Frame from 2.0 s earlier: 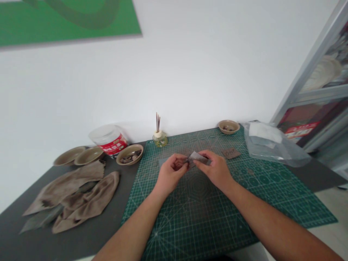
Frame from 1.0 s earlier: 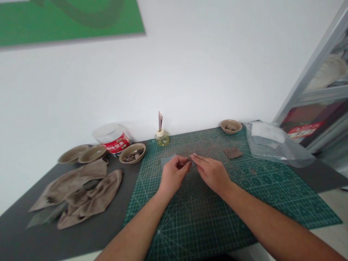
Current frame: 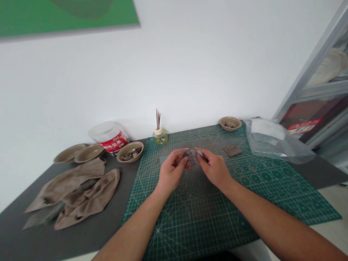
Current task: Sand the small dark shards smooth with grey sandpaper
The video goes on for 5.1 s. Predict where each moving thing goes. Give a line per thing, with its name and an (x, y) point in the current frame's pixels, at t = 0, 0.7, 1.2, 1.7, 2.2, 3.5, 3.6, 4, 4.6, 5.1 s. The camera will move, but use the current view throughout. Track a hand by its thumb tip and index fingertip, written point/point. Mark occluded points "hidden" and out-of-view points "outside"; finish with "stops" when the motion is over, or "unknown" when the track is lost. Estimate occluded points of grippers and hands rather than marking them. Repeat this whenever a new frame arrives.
folded grey sandpaper: (199, 154) (193, 160) (191, 160) (192, 161) (192, 162) (190, 187) (190, 188) stops
small dark shard: (185, 154) (187, 158) (187, 159) (188, 159) (188, 159) (196, 182) (194, 183) (195, 188) (193, 191) (192, 190)
left hand: (188, 160)/(187, 153) (189, 161)/(185, 165) (190, 164)/(186, 169) (191, 164)/(187, 167) (189, 163)/(185, 166) (192, 194)/(192, 183) (192, 196)/(193, 184) (193, 201)/(189, 187) (189, 198)/(188, 186) (189, 198)/(188, 184)
right hand: (199, 157)/(194, 149) (197, 162)/(187, 156) (196, 165)/(188, 159) (196, 165)/(188, 159) (195, 168)/(190, 160) (197, 186)/(192, 180) (196, 189)/(192, 181) (197, 192)/(194, 188) (195, 194)/(193, 188) (195, 195)/(193, 189)

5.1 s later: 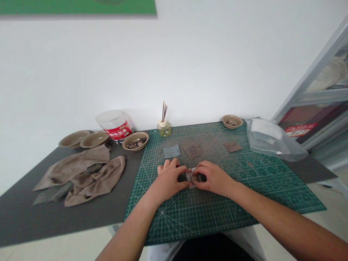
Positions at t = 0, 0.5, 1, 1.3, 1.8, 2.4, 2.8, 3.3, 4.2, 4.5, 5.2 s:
folded grey sandpaper: (191, 178) (192, 178) (193, 177) (194, 178) (191, 177) (191, 178) (191, 177) (195, 175) (198, 158) (201, 153) (194, 144)
small dark shard: (194, 178) (197, 174) (200, 180) (195, 170) (193, 177) (194, 175) (196, 180) (189, 172) (186, 146) stops
left hand: (191, 185)/(190, 173) (191, 185)/(190, 173) (191, 185)/(190, 173) (191, 186)/(190, 173) (191, 186)/(190, 173) (191, 186)/(190, 172) (192, 187)/(190, 172) (191, 179)/(193, 175) (189, 150)/(190, 144) (188, 149)/(185, 146) (189, 149)/(189, 148)
right hand: (197, 182)/(195, 177) (200, 180)/(198, 176) (201, 186)/(196, 182) (197, 177)/(196, 173) (195, 179)/(195, 176) (194, 182)/(195, 178) (196, 183)/(195, 179) (193, 179)/(194, 166) (197, 161)/(199, 160) (199, 158)/(199, 158) (193, 147)/(193, 141)

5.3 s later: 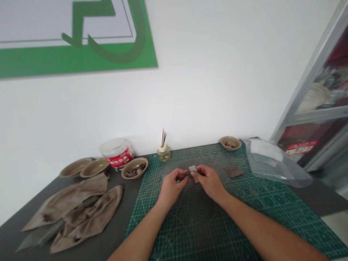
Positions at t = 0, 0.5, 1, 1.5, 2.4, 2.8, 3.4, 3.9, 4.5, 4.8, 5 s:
folded grey sandpaper: (194, 172) (194, 173) (195, 172) (195, 172) (199, 170) (196, 172) (195, 176) (196, 176) (196, 175) (204, 167) (200, 173)
small dark shard: (188, 173) (191, 177) (193, 177) (193, 177) (190, 173) (190, 175) (190, 179) (191, 179) (192, 179) (189, 177) (188, 177)
left hand: (189, 178)/(189, 178) (191, 180)/(191, 182) (192, 180)/(192, 183) (194, 181)/(193, 184) (191, 178)/(188, 173) (192, 179)/(192, 179) (192, 182)/(190, 185) (192, 184)/(191, 185) (193, 185)/(192, 186) (190, 182)/(188, 182) (188, 180)/(185, 177)
right hand: (192, 174)/(192, 173) (193, 173)/(192, 178) (194, 172)/(193, 178) (194, 172)/(194, 179) (197, 171)/(197, 171) (194, 174)/(195, 175) (193, 175)/(194, 178) (195, 176)/(195, 179) (195, 176)/(195, 179) (201, 168)/(202, 168) (196, 176)/(201, 168)

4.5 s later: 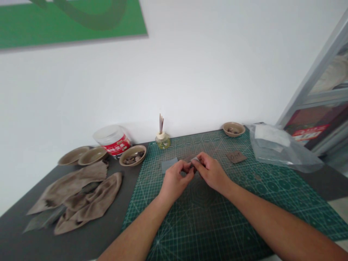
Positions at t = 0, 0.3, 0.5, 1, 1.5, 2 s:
folded grey sandpaper: (195, 161) (204, 153) (200, 159) (196, 161) (188, 162) (190, 161)
left hand: (192, 170)/(191, 171) (189, 168)/(187, 168) (187, 166)/(184, 163) (190, 167)/(189, 165) (190, 168)/(185, 169) (190, 168)/(187, 168)
right hand: (194, 162)/(194, 165) (200, 154)/(201, 154) (196, 162)/(201, 154) (195, 162)/(193, 159) (193, 169)/(184, 162) (195, 169)/(184, 163)

